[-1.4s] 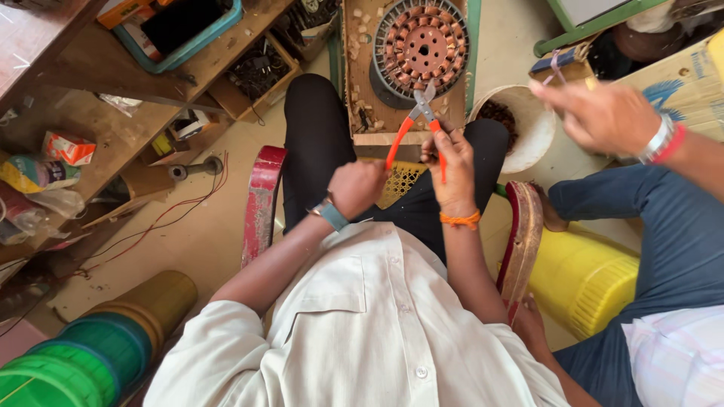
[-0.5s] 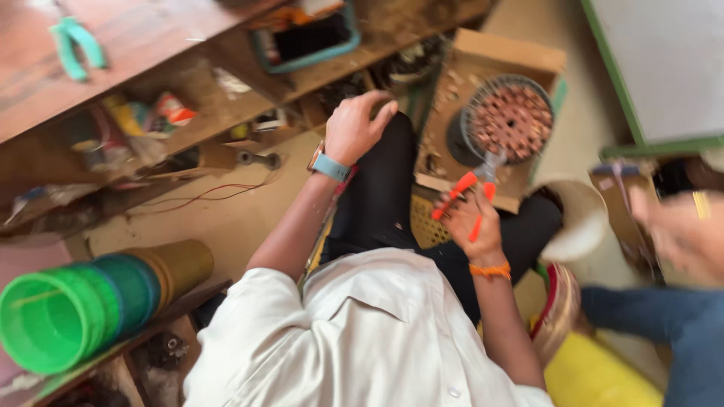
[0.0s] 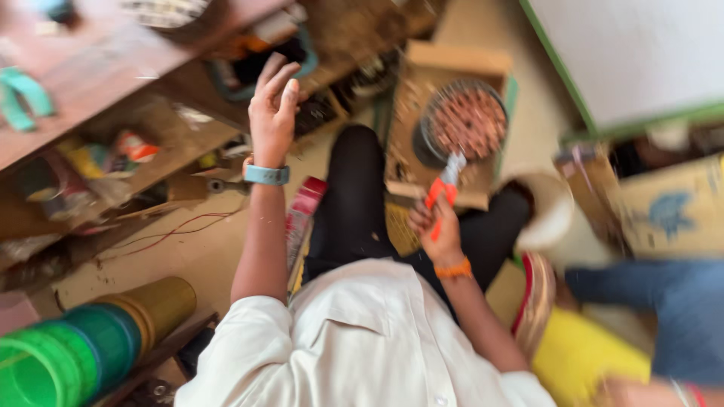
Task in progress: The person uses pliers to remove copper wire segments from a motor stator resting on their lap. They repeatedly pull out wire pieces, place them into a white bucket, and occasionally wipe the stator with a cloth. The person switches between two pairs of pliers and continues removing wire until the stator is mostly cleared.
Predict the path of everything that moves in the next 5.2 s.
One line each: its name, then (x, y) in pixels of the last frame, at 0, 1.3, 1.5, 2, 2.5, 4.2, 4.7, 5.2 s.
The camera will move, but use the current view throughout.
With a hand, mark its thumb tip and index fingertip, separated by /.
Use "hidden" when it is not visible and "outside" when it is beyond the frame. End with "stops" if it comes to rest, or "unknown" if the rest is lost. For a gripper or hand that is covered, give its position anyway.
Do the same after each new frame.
orange-handled cutting pliers: (443, 189) (456, 202) (446, 207) (524, 228) (461, 204) (436, 185) (451, 184) (437, 180)
left hand: (299, 85)/(300, 69) (441, 210)/(451, 220) (434, 207)/(443, 220) (439, 205)/(441, 212) (448, 209)/(454, 223) unknown
right hand: (439, 192)/(426, 199) (472, 214)/(470, 207) (463, 213)/(463, 209) (532, 226)/(525, 218) (482, 210)/(475, 197) (455, 193)/(451, 202) (466, 200)/(472, 182) (452, 200)/(457, 181)

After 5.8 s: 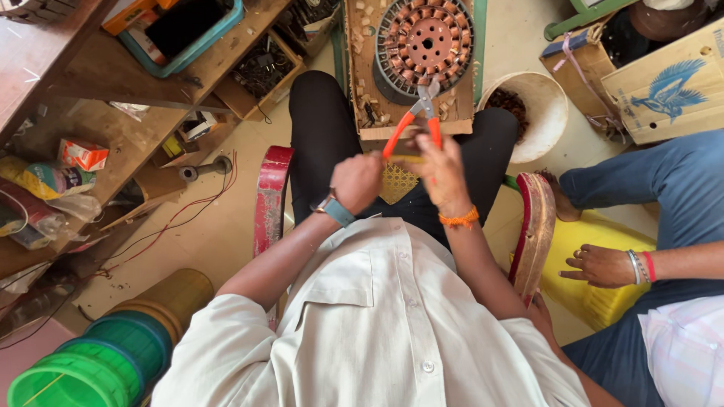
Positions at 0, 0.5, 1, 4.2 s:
left hand: (379, 163)/(374, 165) (383, 144)/(380, 142) (376, 116)/(378, 113) outside
right hand: (426, 135)/(416, 122) (416, 126)/(389, 133) (401, 131)/(403, 134) (449, 117)/(441, 103)

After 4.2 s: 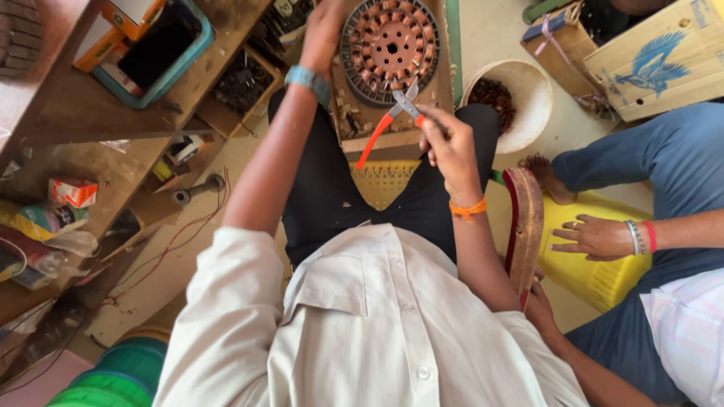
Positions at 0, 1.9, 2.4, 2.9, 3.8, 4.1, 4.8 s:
orange-handled cutting pliers: (398, 118) (403, 133) (414, 122) (452, 133) (421, 113) (410, 112) (401, 122)
right hand: (426, 122)/(417, 108) (392, 149)/(381, 147) (422, 144)/(422, 113) (452, 142)/(445, 131) (431, 126)/(433, 100) (422, 124)/(422, 97) (432, 134)/(427, 115)

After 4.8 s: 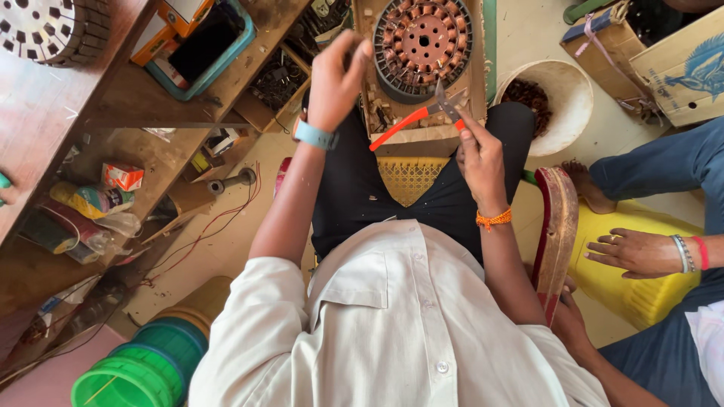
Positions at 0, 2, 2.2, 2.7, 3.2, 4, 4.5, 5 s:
orange-handled cutting pliers: (432, 116) (424, 108) (427, 111) (435, 120) (439, 118) (433, 135) (443, 125) (473, 137)
left hand: (369, 43)/(365, 53) outside outside/(387, 5) (416, 170)/(408, 173) (429, 163)/(412, 177) (417, 8)/outside unknown
right hand: (463, 129)/(459, 111) (450, 121)/(442, 115) (459, 121)/(441, 112) (451, 129)/(444, 115) (454, 117)/(416, 140) (421, 150)/(421, 154) (454, 142)/(450, 121) (465, 139)/(464, 153)

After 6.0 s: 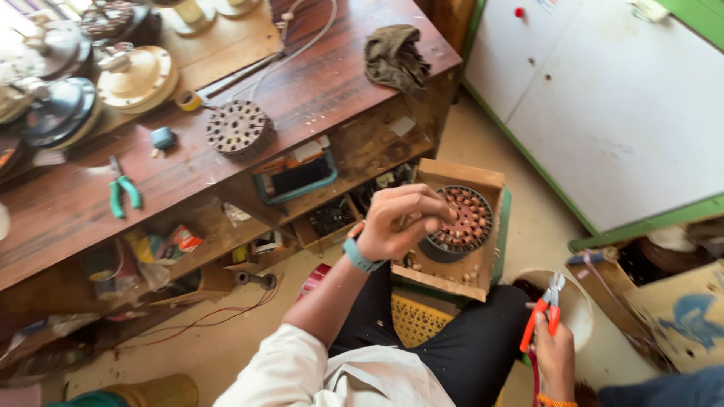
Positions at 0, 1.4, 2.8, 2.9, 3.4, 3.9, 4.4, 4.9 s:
orange-handled cutting pliers: (547, 310) (541, 318) (444, 281) (441, 280) (432, 278) (428, 289) (464, 281) (472, 287)
left hand: (437, 226)/(442, 215) outside (431, 279)/(442, 292) (429, 276)/(439, 290) (400, 238)/(400, 235) (308, 130)/(336, 70) (435, 260)/(443, 254) (434, 285)/(436, 277)
right hand: (538, 315)/(528, 308) (534, 323)/(522, 315) (453, 286)/(447, 285) (450, 285)/(445, 284) (457, 293)/(457, 285) (457, 310)/(451, 293) (484, 296)/(471, 295) (492, 294)/(482, 301)

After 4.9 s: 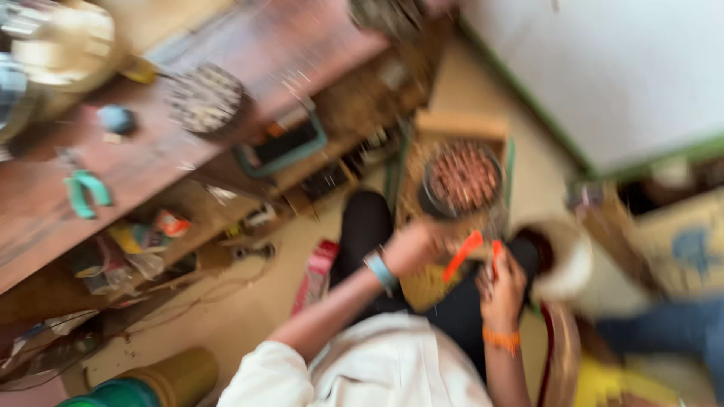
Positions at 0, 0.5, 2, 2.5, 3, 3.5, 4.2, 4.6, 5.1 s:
orange-handled cutting pliers: (482, 245) (477, 263) (440, 243) (457, 243) (455, 235) (446, 238) (444, 237) (449, 239) (452, 237)
left hand: (444, 248)/(446, 240) (454, 238)/(457, 231) (458, 170)/(451, 155) (464, 165)/(465, 146) (462, 167)/(466, 146) (459, 171)/(470, 151) (461, 172)/(471, 153) (419, 153)/(414, 139) (427, 284)/(422, 285)
right hand: (503, 251)/(493, 258) (499, 272)/(485, 261) (453, 250)/(436, 248) (473, 252)/(460, 249) (472, 241)/(470, 237) (467, 247)/(465, 227) (465, 246)/(461, 231) (481, 249)/(466, 238) (473, 246)/(458, 240)

